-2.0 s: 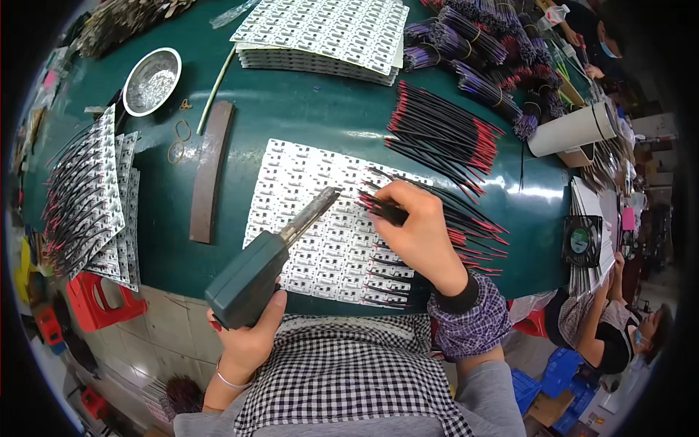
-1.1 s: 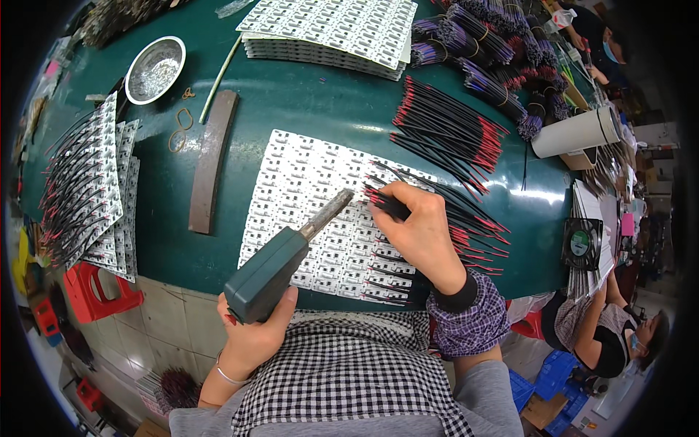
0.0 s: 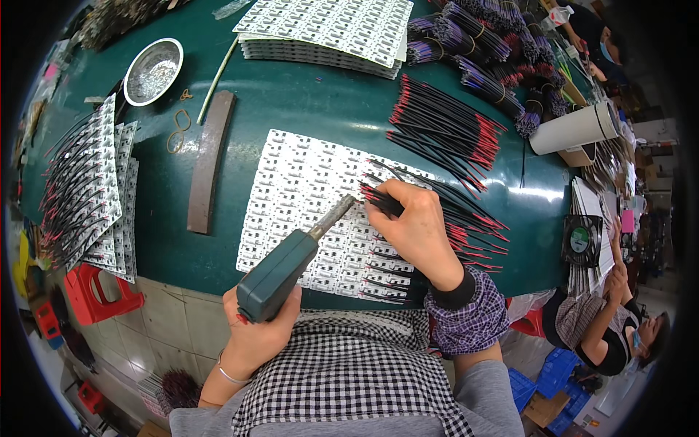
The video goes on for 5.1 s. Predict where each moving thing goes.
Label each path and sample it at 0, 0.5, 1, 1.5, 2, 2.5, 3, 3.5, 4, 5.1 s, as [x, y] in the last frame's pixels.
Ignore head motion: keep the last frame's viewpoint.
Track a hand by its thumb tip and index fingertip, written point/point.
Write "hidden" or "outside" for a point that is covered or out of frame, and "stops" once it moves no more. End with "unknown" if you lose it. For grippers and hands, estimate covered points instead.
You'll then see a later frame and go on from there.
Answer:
dark green soldering gun: [280, 270] [275, 271] [260, 279] [251, 284] [246, 283] [262, 282] [268, 282] [270, 283] [278, 284] [261, 292]
left hand: [297, 292]/[292, 280] [293, 293]/[286, 285] [284, 301]/[275, 289] [274, 302]/[265, 281] [273, 300]/[257, 275] [281, 304]/[267, 279] [290, 305]/[281, 295] [291, 305]/[284, 295] [295, 303]/[290, 296] [284, 310]/[274, 300]
right hand: [373, 205]/[379, 198] [374, 201]/[383, 198] [373, 201]/[390, 199] [377, 215]/[382, 198] [389, 211]/[383, 192] [372, 222]/[373, 209] [375, 218]/[376, 205] [371, 220]/[377, 210] stops

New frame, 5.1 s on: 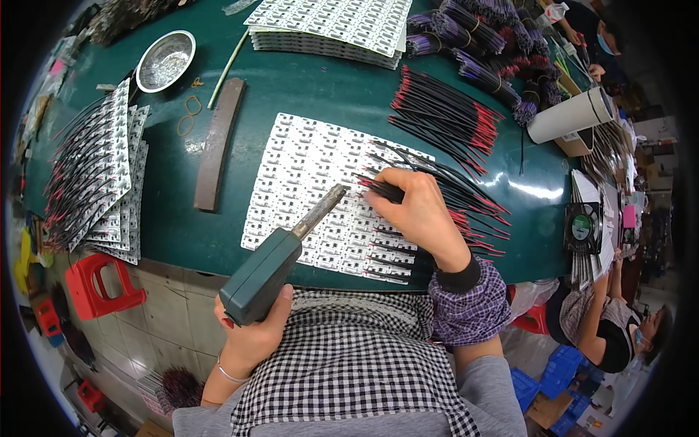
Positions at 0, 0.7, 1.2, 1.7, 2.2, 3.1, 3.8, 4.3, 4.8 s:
dark green soldering gun: [264, 271] [259, 270] [272, 275] [272, 275] [279, 275] [275, 281] [248, 286] [248, 284] [254, 286]
handful of black wires with red tips: [387, 191] [390, 211] [386, 210] [385, 211] [383, 209] [383, 201] [394, 216] [382, 224] [382, 227]
left hand: [287, 289]/[278, 279] [280, 293]/[267, 266] [292, 296]/[283, 285] [291, 294]/[282, 283] [295, 293]/[290, 285] [293, 300]/[287, 290] [273, 305]/[260, 280] stops
right hand: [373, 198]/[380, 192] [381, 219]/[370, 196] [375, 219]/[376, 202] [374, 221]/[373, 201] [372, 218]/[374, 202] [368, 207]/[379, 201] [387, 218]/[383, 204] [385, 226]/[374, 212] [375, 233]/[370, 214]

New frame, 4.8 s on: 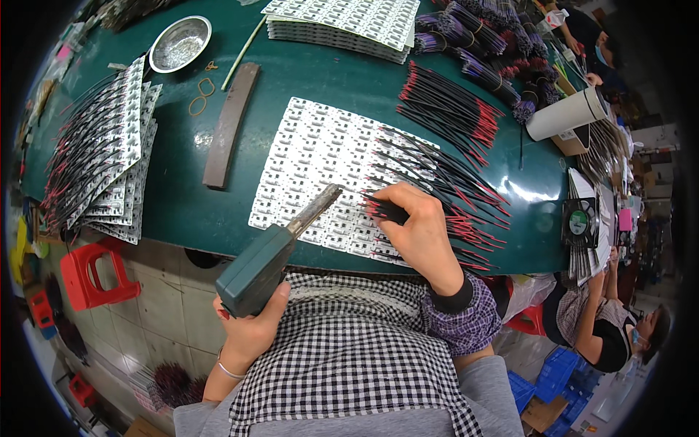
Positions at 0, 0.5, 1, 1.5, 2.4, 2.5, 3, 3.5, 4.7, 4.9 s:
dark green soldering gun: [260, 267] [269, 265] [283, 265] [278, 270] [256, 274] [256, 274] [269, 278] [273, 280] [279, 284] [280, 284]
handful of black wires with red tips: [390, 211] [388, 207] [387, 206] [387, 204] [412, 207] [400, 219] [390, 221] [388, 220] [386, 213] [387, 214]
left hand: [280, 287]/[269, 261] [287, 287]/[279, 265] [300, 285]/[293, 278] [296, 289]/[290, 283] [284, 294]/[275, 284] [282, 294]/[274, 284] [290, 297]/[283, 287] [293, 298]/[286, 291] stops

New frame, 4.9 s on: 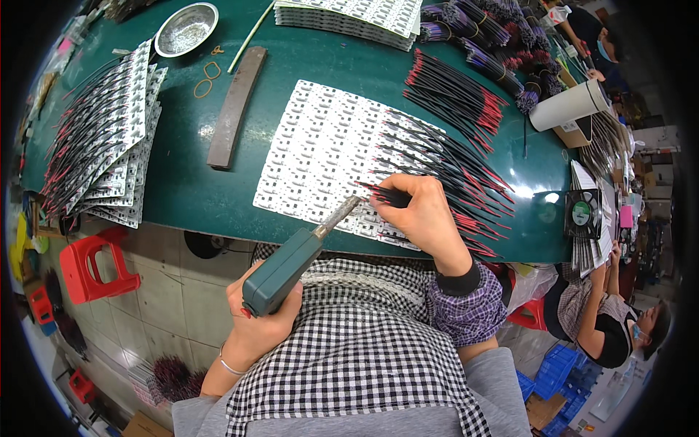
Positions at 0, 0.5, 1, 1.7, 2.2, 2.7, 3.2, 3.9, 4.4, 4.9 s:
dark green soldering gun: [284, 268] [252, 272] [255, 272] [274, 275] [268, 281] [276, 279] [271, 280] [271, 284] [253, 278] [264, 287]
handful of black wires with red tips: [393, 197] [408, 203] [397, 212] [393, 220] [393, 220] [394, 218] [394, 218] [397, 214] [421, 209] [389, 227]
left hand: [297, 286]/[295, 278] [274, 290]/[264, 269] [281, 292]/[271, 275] [291, 293]/[285, 286] [289, 297]/[284, 290] [292, 295]/[287, 288] [289, 297]/[284, 286] [289, 303]/[284, 293] [280, 298]/[271, 287] [283, 303]/[274, 293]
right hand: [376, 206]/[380, 194] [387, 201]/[391, 190] [381, 213]/[384, 200] [380, 222]/[384, 210] [380, 225]/[384, 211] [380, 223]/[384, 210] [380, 223]/[385, 211] [382, 221]/[387, 206] [400, 208]/[401, 194] [371, 228]/[377, 218]

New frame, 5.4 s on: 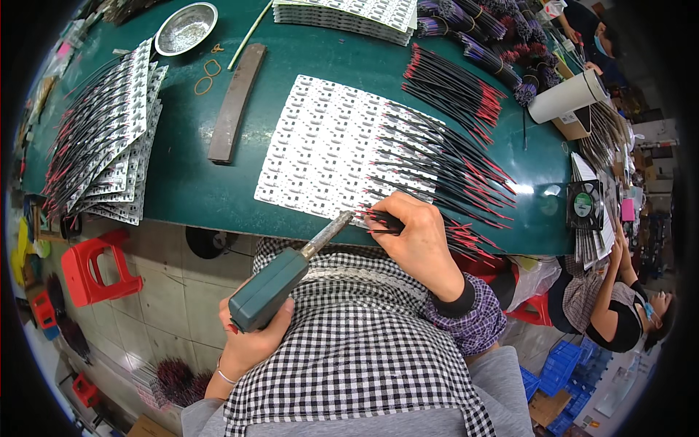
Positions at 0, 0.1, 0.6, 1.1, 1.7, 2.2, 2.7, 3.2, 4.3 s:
dark green soldering gun: [273, 284] [277, 287] [269, 291] [274, 291] [114, 309] [87, 250] [167, 192] [162, 212] [195, 169]
handful of black wires with red tips: [388, 222] [387, 221] [388, 220] [386, 221] [386, 220] [437, 205] [539, 185] hidden hidden
left hand: [289, 303]/[282, 291] [291, 304]/[284, 292] [287, 310]/[284, 299] [287, 308]/[282, 295] [124, 305]/[90, 290] [137, 278]/[95, 228] [203, 226]/[192, 195] [192, 242]/[173, 209] [217, 197]/[215, 180]
right hand: [374, 223]/[378, 213] [373, 224]/[377, 213] [374, 223]/[377, 216] [374, 226]/[378, 214] [372, 223]/[376, 215] [426, 206]/[435, 198] [527, 177]/[533, 180] [415, 105]/[425, 64] [428, 92]/[441, 60]

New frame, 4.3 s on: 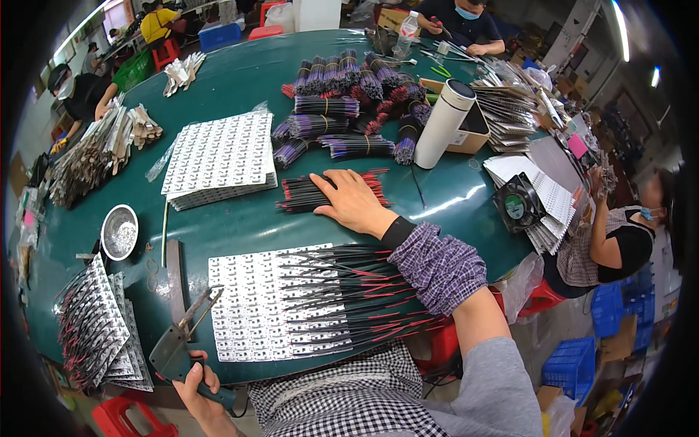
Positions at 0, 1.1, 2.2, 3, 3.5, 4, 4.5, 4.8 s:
right hand: [316, 211]/[313, 174] [325, 203]/[318, 180] [344, 212]/[330, 201] [333, 212]/[327, 170] [333, 208]/[325, 184] [334, 199]/[328, 186] [349, 190]/[334, 178] [333, 213]/[337, 196]

